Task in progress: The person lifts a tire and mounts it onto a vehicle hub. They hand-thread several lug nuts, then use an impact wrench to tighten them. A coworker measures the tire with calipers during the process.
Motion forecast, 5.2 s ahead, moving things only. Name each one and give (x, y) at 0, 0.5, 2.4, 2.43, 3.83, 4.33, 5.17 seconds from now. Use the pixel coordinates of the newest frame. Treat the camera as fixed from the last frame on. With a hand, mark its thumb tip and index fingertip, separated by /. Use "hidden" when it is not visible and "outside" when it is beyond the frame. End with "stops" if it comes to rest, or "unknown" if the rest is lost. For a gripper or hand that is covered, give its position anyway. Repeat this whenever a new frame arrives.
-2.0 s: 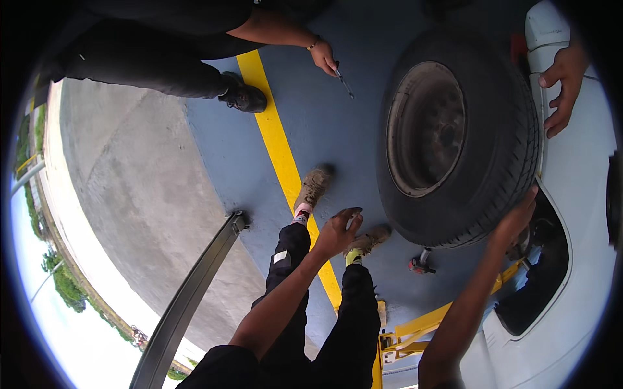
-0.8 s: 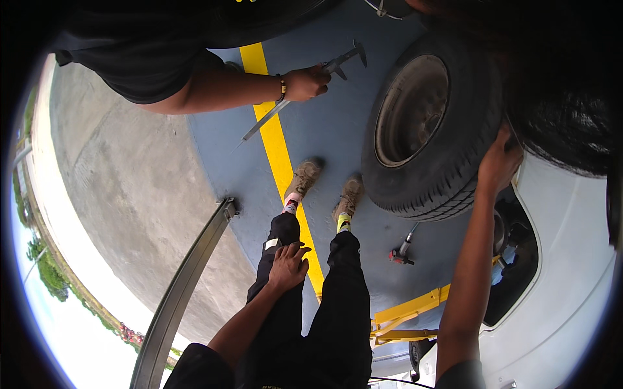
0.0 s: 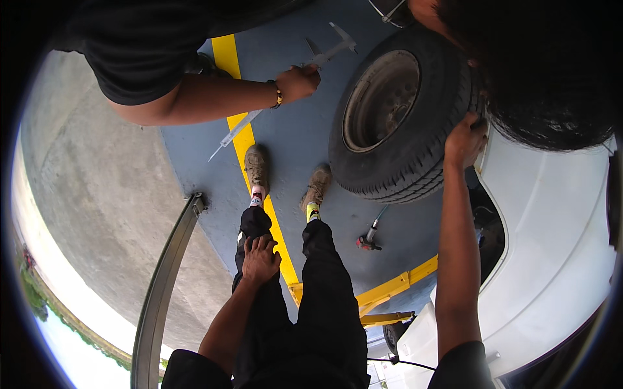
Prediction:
worn tire on a gray steel rim: (404, 113) (403, 111) (405, 117) (405, 118) (396, 124) (394, 126) (405, 120)
left hand: (278, 255)/(273, 242) (272, 252)/(269, 242) (266, 252)/(265, 242) (266, 252)/(265, 242) (263, 249)/(262, 238) (265, 249)/(263, 238) (362, 215)/(365, 192)
right hand: (470, 113)/(483, 123) (476, 108)/(481, 122) (475, 109)/(485, 124) (475, 109)/(485, 124) (470, 108)/(485, 120) (471, 104)/(485, 121) (457, 129)/(484, 128)

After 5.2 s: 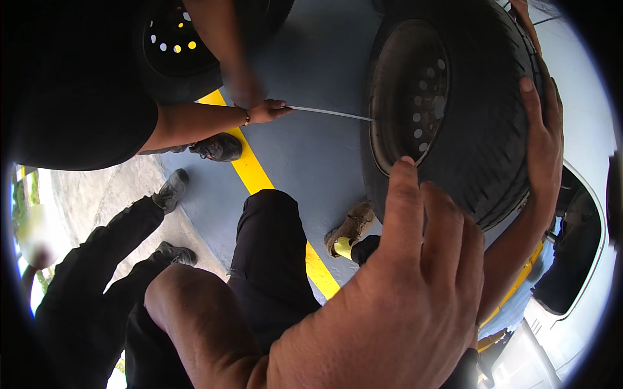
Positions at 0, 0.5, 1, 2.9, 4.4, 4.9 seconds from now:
worn tire on a gray steel rim: (448, 105) (435, 119) (443, 118) (446, 110) hidden (449, 124)
left hand: (434, 296)/(432, 251) (371, 293)/(383, 260) (240, 176)/(241, 168) (248, 182)/(218, 171) (245, 182)/(211, 167) unknown
right hand: (521, 80)/(540, 73) (552, 81)/(548, 60) (562, 98)/(561, 81) (560, 86)/(561, 68) unknown

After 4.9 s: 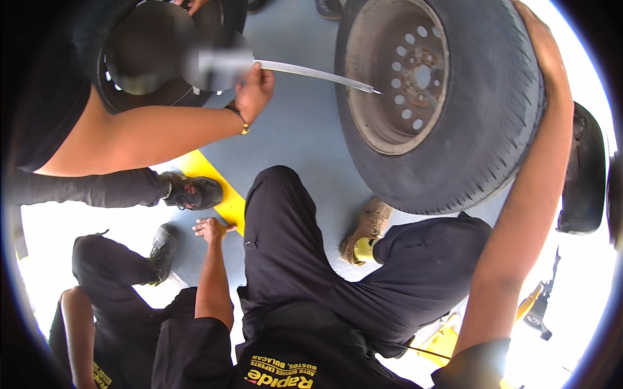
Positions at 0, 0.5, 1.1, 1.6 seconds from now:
worn tire on a gray steel rim: (436, 92) (434, 87) (431, 80) (432, 82)

